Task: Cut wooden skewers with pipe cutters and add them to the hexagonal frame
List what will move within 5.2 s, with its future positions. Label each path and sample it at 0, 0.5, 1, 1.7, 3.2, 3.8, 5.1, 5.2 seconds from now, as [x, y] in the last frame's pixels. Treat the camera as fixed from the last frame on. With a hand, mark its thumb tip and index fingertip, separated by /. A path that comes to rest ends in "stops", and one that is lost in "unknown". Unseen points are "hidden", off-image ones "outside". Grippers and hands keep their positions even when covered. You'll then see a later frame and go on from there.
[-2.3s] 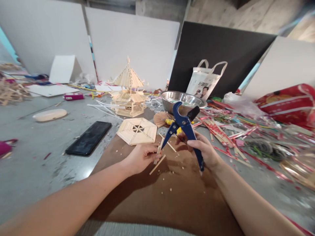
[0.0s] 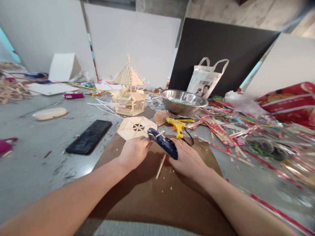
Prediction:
left hand: [150, 143]/[150, 144] [151, 143]/[150, 145] [151, 144]/[150, 147] [153, 141]/[152, 144] [153, 142]/[154, 144] [159, 144]/[158, 150] stops
right hand: [172, 155]/[169, 141] [171, 155]/[170, 147] [171, 155]/[172, 150] [173, 154]/[170, 141] [177, 159]/[167, 137] [176, 159]/[166, 137] [178, 157]/[169, 136] [179, 158]/[169, 137]

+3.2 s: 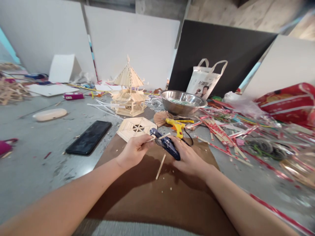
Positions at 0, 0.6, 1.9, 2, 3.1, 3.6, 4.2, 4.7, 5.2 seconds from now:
left hand: [153, 142]/[154, 145] [158, 144]/[158, 150] [157, 144]/[156, 149] [157, 144]/[157, 148] [155, 141]/[154, 145] [153, 142]/[153, 146] [151, 140]/[148, 148] [150, 142]/[152, 142] [152, 141]/[151, 147]
right hand: [176, 159]/[167, 138] [176, 160]/[166, 138] [178, 158]/[168, 137] [178, 158]/[168, 137] [172, 156]/[171, 151] [171, 157]/[171, 155] [173, 158]/[173, 158] [173, 159]/[173, 153] [169, 159]/[168, 147]

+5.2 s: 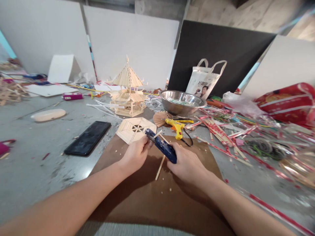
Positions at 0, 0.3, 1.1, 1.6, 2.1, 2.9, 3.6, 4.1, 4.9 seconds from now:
left hand: [152, 142]/[151, 148] [151, 141]/[152, 144] [155, 144]/[156, 149] [157, 146]/[156, 154] [156, 146]/[156, 154] [157, 144]/[156, 151] stops
right hand: [169, 160]/[168, 148] [169, 159]/[167, 145] [175, 159]/[166, 138] [175, 160]/[165, 138] [175, 160]/[166, 140] [176, 159]/[167, 145] [172, 159]/[171, 155] [173, 161]/[171, 158] [171, 161]/[170, 161]

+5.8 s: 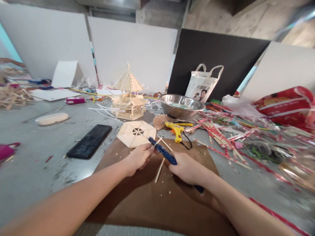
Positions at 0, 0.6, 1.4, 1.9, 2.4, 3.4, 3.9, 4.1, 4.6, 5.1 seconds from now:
blue pipe cutters: [165, 153] [165, 153] [165, 154] [167, 155] [167, 155] [167, 155] [166, 154] [171, 153] [183, 131] [194, 132]
bunch of wooden skewers: [155, 145] [155, 146] [155, 146] [155, 147] [155, 147] [156, 145] [152, 147] [151, 147] [147, 148] [147, 150]
left hand: [156, 146]/[157, 153] [156, 146]/[157, 154] [157, 147]/[157, 154] [158, 147]/[158, 153] [158, 146]/[158, 154] [158, 146]/[160, 153] [157, 146]/[157, 154] [154, 145]/[156, 151] [145, 147]/[142, 150] [145, 150]/[143, 151]
right hand: [172, 166]/[170, 166] [173, 167]/[172, 167] [172, 168]/[171, 169] [173, 168]/[171, 169] [174, 170]/[171, 170] [173, 168]/[171, 169] [170, 168]/[171, 171] [172, 164]/[173, 167] [183, 141]/[187, 133] [189, 137]/[201, 132]

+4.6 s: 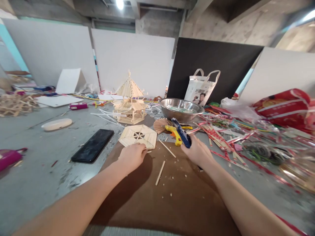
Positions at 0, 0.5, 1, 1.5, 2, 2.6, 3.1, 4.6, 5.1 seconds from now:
blue pipe cutters: [183, 134] [193, 135] [196, 139] [196, 140] [199, 145] stops
bunch of wooden skewers: [148, 151] [149, 154] [149, 151] [148, 152] [148, 153] [149, 153] [153, 157] stops
short wooden skewer: [160, 173] [160, 173] [160, 173] [160, 173] [159, 174] [161, 157] [162, 157] [157, 157] [156, 158]
left hand: [146, 151]/[144, 154] [147, 154]/[145, 155] [152, 151]/[150, 157] [154, 152]/[154, 151] [155, 154]/[156, 152] [157, 153]/[159, 153] [163, 158]/[167, 159] [164, 163]/[168, 163] [163, 160]/[166, 163]
right hand: [183, 144]/[186, 137] [189, 140]/[200, 136] [192, 143]/[204, 141] [193, 142]/[204, 140] [163, 171]/[156, 168] [164, 161]/[159, 157] [164, 155]/[162, 156] [163, 160]/[154, 151] [163, 161]/[157, 146]

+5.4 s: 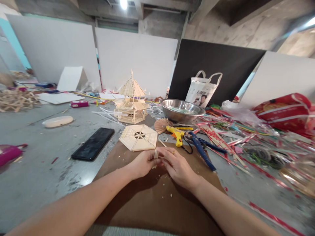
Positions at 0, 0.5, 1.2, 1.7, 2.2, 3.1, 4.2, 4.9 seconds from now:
thin wooden skewer: [163, 144] [163, 144] [170, 150] [172, 154] [161, 152] [160, 152] [159, 152] [164, 153]
left hand: [165, 161]/[168, 162] [162, 159]/[164, 162] [163, 157]/[163, 157] [162, 156]/[162, 155] [163, 156]/[164, 158] [164, 160]/[168, 155] [163, 161]/[165, 162] [163, 165]/[166, 167]
right hand: [165, 160]/[155, 150] [171, 151]/[167, 146] [179, 158]/[176, 159] [182, 162]/[181, 163] [165, 162]/[163, 163] [160, 163]/[160, 166] [166, 159]/[164, 164] [161, 160]/[158, 156]

